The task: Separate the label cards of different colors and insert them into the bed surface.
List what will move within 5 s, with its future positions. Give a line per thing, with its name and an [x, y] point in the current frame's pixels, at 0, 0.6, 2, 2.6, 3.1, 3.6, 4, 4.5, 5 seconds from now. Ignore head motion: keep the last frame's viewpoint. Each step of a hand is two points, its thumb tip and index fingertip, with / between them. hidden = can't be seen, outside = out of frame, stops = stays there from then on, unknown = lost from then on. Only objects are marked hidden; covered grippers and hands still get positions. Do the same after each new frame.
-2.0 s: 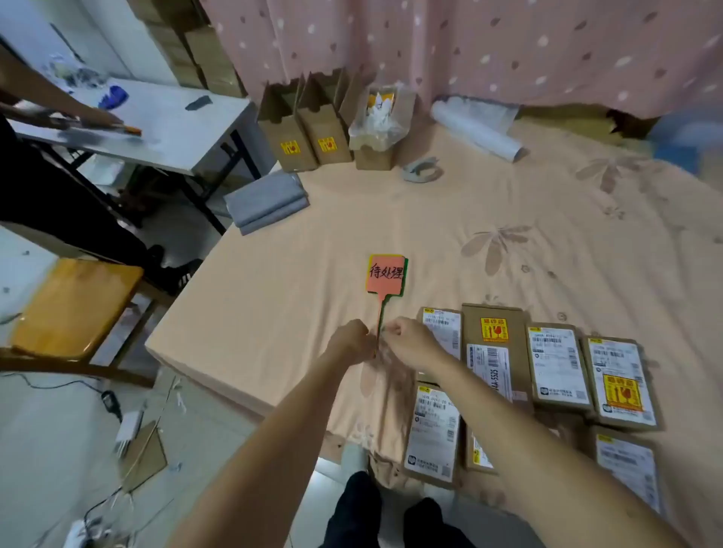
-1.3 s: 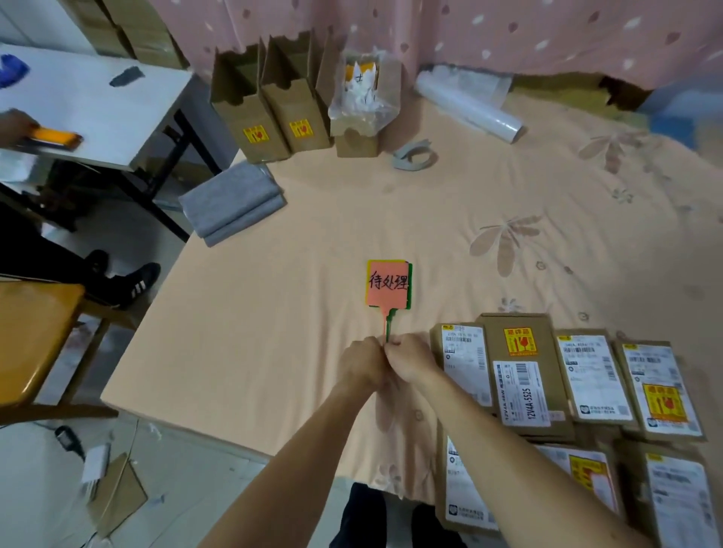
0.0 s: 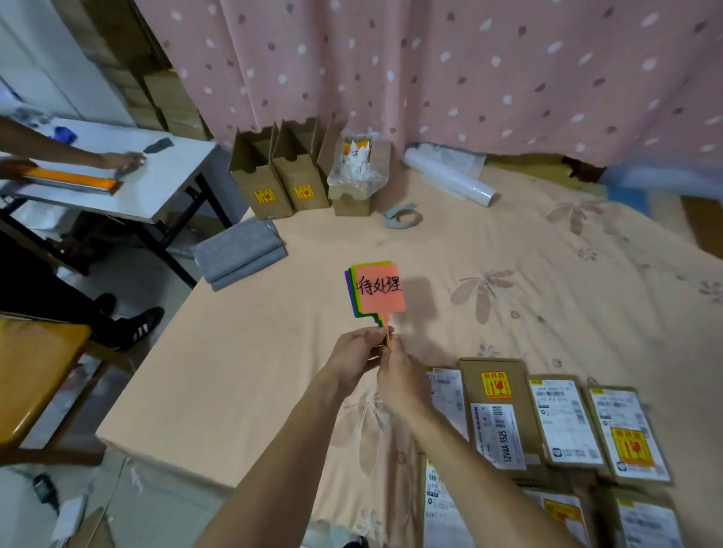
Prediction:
orange-red label card: [381, 289] [379, 273] [403, 264] stops
yellow label card: [356, 282] [353, 270] [327, 264] [408, 219] [464, 235] [492, 252] [502, 274] [501, 274] [494, 272]
green label card: [351, 292] [348, 277] [304, 268] [379, 224] [448, 262] [429, 254] [424, 276] [443, 275] [558, 257]
purple label card: [348, 290] [343, 279] [295, 265] [364, 224] [431, 236] [417, 256] [414, 277] [431, 272] [544, 259]
left hand: [385, 334]/[394, 335] [390, 319]/[396, 321] [338, 299]/[343, 302] [408, 274]/[416, 277] [473, 286]/[480, 293] [465, 291]/[468, 294] [463, 312]/[464, 316] [472, 316]/[475, 320] [590, 326]/[588, 331]
right hand: [386, 346]/[389, 333] [398, 329]/[397, 336] [410, 299]/[404, 304] [409, 283]/[406, 291] [482, 305]/[467, 312] [525, 305]/[514, 314] [523, 309]/[515, 312] [536, 314]/[525, 318] [600, 334]/[603, 346]

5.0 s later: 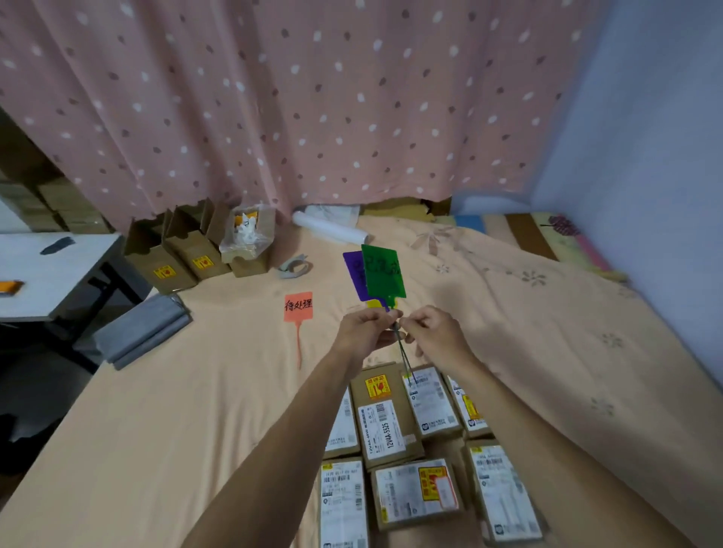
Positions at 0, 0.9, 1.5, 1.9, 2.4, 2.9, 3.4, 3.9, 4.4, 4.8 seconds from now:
green label card: [383, 272] [487, 267] [466, 285] [449, 290] stops
purple label card: [356, 275] [474, 270] [422, 294] [403, 313] [404, 301] [460, 245] [548, 266] [532, 293] [527, 298] [527, 298]
left hand: [395, 315]/[400, 319] [529, 307]/[536, 309] [458, 321]/[460, 325] [429, 342]/[432, 347] [428, 329]/[433, 332] [495, 278]/[494, 283] [575, 302]/[571, 305] [548, 323]/[546, 323] [535, 316]/[530, 313] [519, 318]/[530, 323]
right hand: [401, 318]/[406, 327] [535, 320]/[532, 328] [489, 318]/[486, 320] [464, 315]/[459, 316] [472, 314]/[467, 318] [503, 299]/[498, 308] [584, 333]/[577, 338] [561, 338]/[554, 342] [565, 348]/[554, 349] [572, 337]/[562, 339]

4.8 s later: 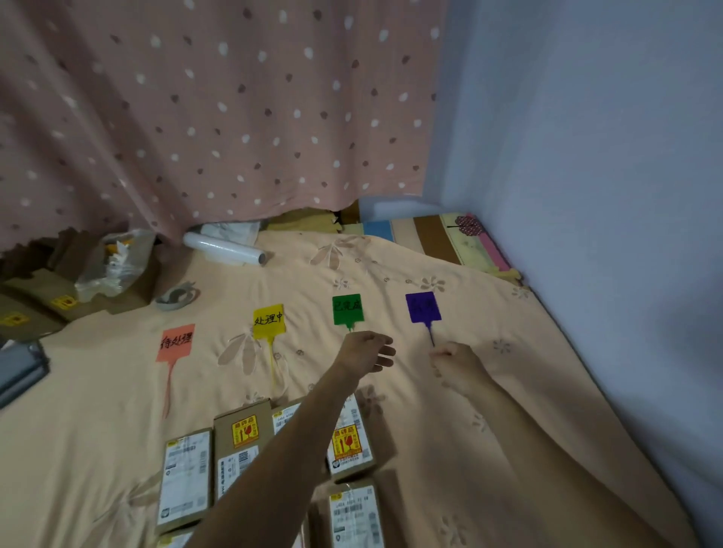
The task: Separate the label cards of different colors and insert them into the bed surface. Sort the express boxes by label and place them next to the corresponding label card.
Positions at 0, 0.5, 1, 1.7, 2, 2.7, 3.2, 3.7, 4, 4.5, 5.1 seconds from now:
express box with fragile sticker on its side: [173, 541] [173, 541] [173, 541] outside outside [153, 531] [119, 436] [150, 434] [152, 409] [89, 433] [134, 417]
left hand: [380, 342]/[390, 347] [283, 452]/[298, 445] outside outside outside outside outside outside outside/[51, 532] outside outside/[37, 501]
right hand: [434, 357]/[427, 359] [371, 430]/[367, 441] outside outside outside outside outside outside/[99, 546] outside/[103, 538] outside outside/[76, 511]

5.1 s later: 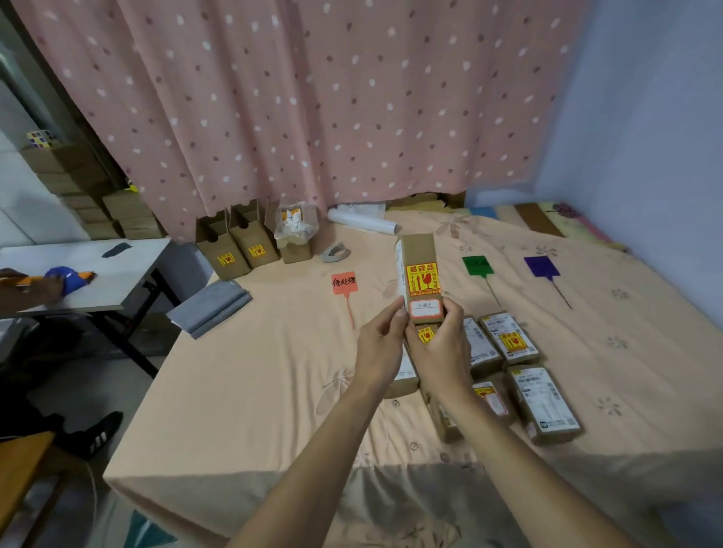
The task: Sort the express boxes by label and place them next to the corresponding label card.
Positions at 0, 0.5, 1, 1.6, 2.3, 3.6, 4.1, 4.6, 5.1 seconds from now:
express box with fragile sticker on its side: [419, 278] [450, 245] [449, 241] [439, 252] stops
express box with fragile sticker and red-edged tag on its label: [480, 403] [480, 403] [480, 403] [480, 403] [480, 403] [468, 329] [472, 323] [485, 317] [552, 293]
left hand: [400, 314]/[408, 298] [459, 259]/[451, 251] [463, 247]/[456, 244] [445, 254]/[447, 257] [404, 349]/[409, 353] [439, 337]/[431, 337] [465, 313]/[460, 317] [481, 311]/[472, 302] [534, 331]/[539, 315]
right hand: [406, 318]/[437, 300] [447, 275]/[466, 259] [455, 245]/[459, 252] [452, 252]/[463, 251] [467, 346]/[470, 353] [513, 334]/[515, 334] [497, 356]/[494, 342] [511, 344]/[503, 335] [571, 315]/[563, 315]

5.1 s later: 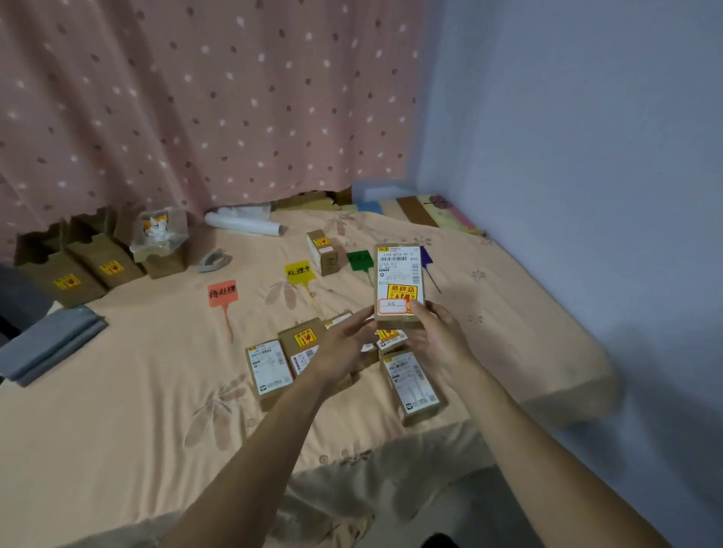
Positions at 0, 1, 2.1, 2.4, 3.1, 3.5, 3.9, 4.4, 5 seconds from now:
express box with fragile sticker and red-edged tag on its label: [399, 285] [463, 242] [456, 249] stops
express box with handwritten numbers: [269, 371] [269, 371] [269, 371] [269, 371] [269, 371] [269, 371] [269, 371] [269, 377] [283, 278]
left hand: [375, 325]/[381, 309] [466, 252]/[465, 245] [407, 243]/[408, 249] [347, 280]/[353, 287] [364, 397]/[372, 401] [289, 403]/[299, 404] [275, 396]/[268, 394] [251, 384]/[253, 397] [279, 306]/[276, 308]
right hand: [408, 304]/[408, 305] [476, 246]/[473, 250] [440, 236]/[443, 242] [407, 274]/[413, 286] [400, 367]/[403, 375] [327, 376]/[328, 383] [287, 379]/[289, 383] [284, 375]/[277, 383] [314, 292]/[312, 283]

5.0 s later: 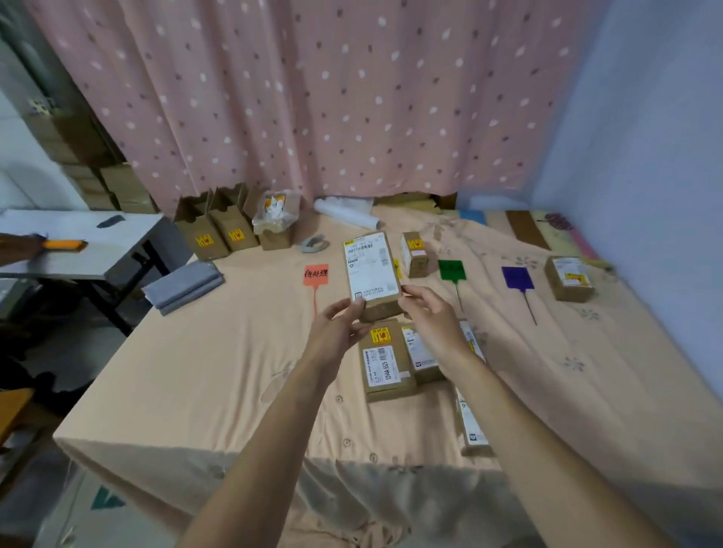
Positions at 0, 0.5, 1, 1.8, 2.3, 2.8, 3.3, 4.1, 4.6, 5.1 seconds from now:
express box with handwritten numbers: [372, 275] [437, 263] [444, 259] [405, 296] [422, 280] [433, 272] [423, 274] stops
left hand: [363, 301]/[360, 302] [478, 311]/[424, 281] [434, 293]/[449, 297] [389, 320]/[402, 310] [404, 296]/[414, 288] [424, 281]/[425, 278] [416, 286]/[414, 284] [384, 298]/[384, 292] [361, 354]/[363, 349] [356, 389]/[359, 381]
right hand: [399, 295]/[398, 286] [459, 288]/[428, 288] [440, 306]/[484, 282] [389, 326]/[426, 314] [409, 302]/[439, 284] [427, 282]/[434, 276] [418, 283]/[425, 281] [429, 299]/[439, 296] [423, 352]/[421, 358] [414, 382]/[415, 397]

